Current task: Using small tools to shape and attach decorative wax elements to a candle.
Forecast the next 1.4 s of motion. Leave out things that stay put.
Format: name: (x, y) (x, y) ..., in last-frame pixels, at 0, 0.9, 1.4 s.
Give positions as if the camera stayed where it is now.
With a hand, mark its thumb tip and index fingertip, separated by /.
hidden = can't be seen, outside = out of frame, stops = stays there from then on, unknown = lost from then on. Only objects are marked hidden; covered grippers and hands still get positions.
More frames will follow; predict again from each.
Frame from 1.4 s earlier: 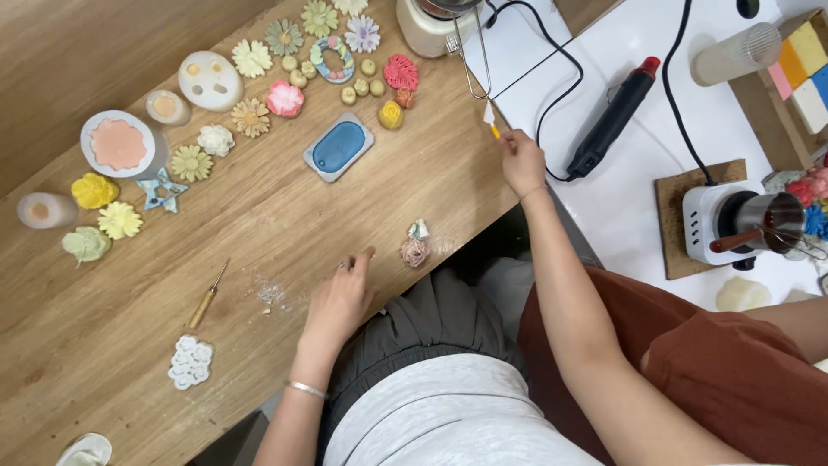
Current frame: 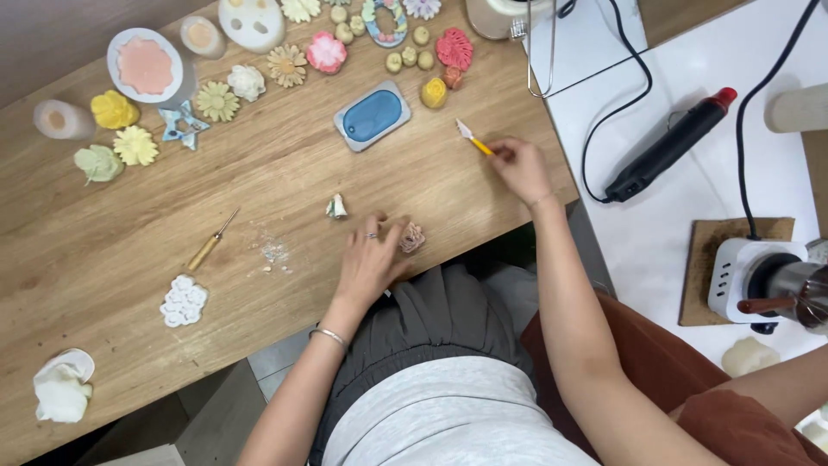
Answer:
yellow sculpting tool with white tips: (486, 150) (471, 175) (471, 175)
pale pink wax flower bouquet: (411, 238) (378, 235) (372, 227)
left hand: (408, 260)/(402, 217) (391, 250)/(369, 222) (384, 243)/(361, 217)
right hand: (494, 157)/(493, 146) (382, 217)/(384, 211) (386, 215)/(387, 206)

